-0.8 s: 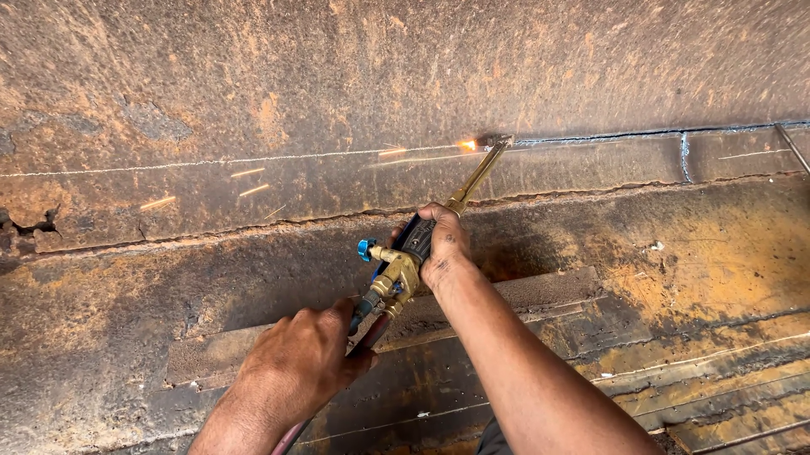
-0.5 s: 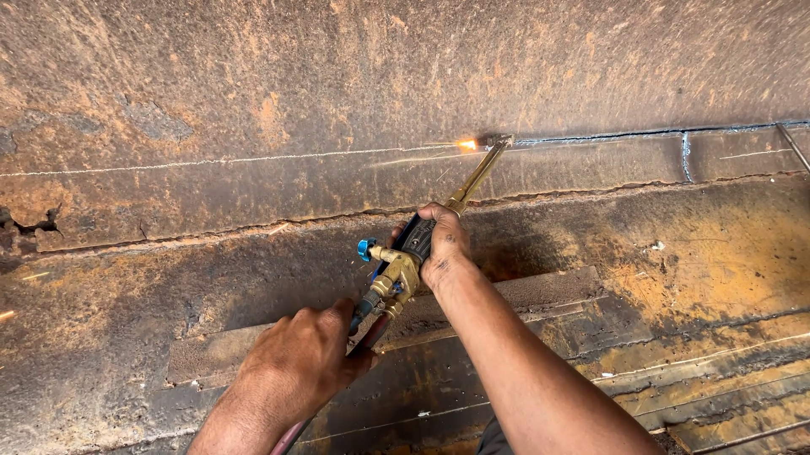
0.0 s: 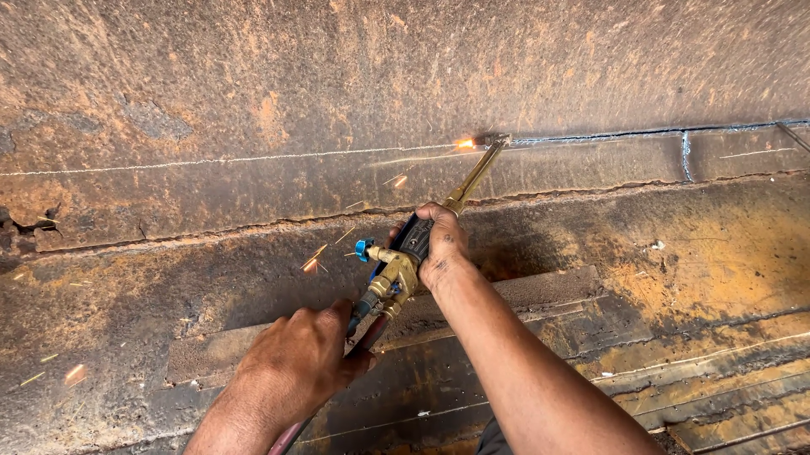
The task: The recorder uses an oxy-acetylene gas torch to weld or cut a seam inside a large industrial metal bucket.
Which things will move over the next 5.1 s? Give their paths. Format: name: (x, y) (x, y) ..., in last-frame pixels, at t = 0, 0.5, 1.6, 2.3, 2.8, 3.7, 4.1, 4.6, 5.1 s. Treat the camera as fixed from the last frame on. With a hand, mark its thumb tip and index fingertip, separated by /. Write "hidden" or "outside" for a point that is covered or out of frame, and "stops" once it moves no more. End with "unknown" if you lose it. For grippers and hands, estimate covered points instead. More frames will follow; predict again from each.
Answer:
brass gas cutting torch with hoses: (414, 240) (412, 242) (408, 242) (406, 244) (405, 244) (404, 244) stops
left hand: (371, 361)/(346, 332) (369, 365)/(344, 335) (366, 368)/(339, 340) (364, 371)/(334, 344) (362, 372)/(336, 345) (359, 373)/(333, 345) (358, 375)/(331, 350) (356, 376)/(324, 356) (356, 377)/(322, 358)
right hand: (420, 212)/(418, 214) (418, 212)/(417, 214) (414, 213)/(412, 215) (412, 214)/(410, 217) (412, 214)/(408, 217) stops

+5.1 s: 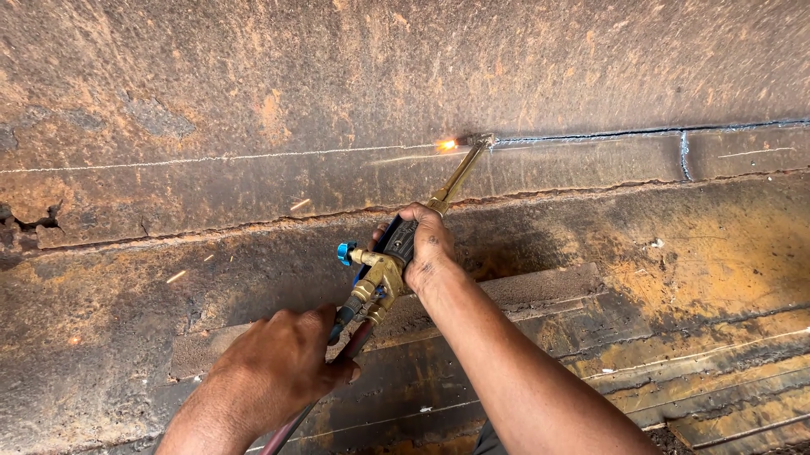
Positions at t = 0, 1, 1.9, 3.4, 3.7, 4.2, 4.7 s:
left hand: (355, 375)/(321, 355) (350, 379)/(317, 359) (346, 382)/(310, 364) (342, 383)/(307, 363) (341, 383)/(304, 367) stops

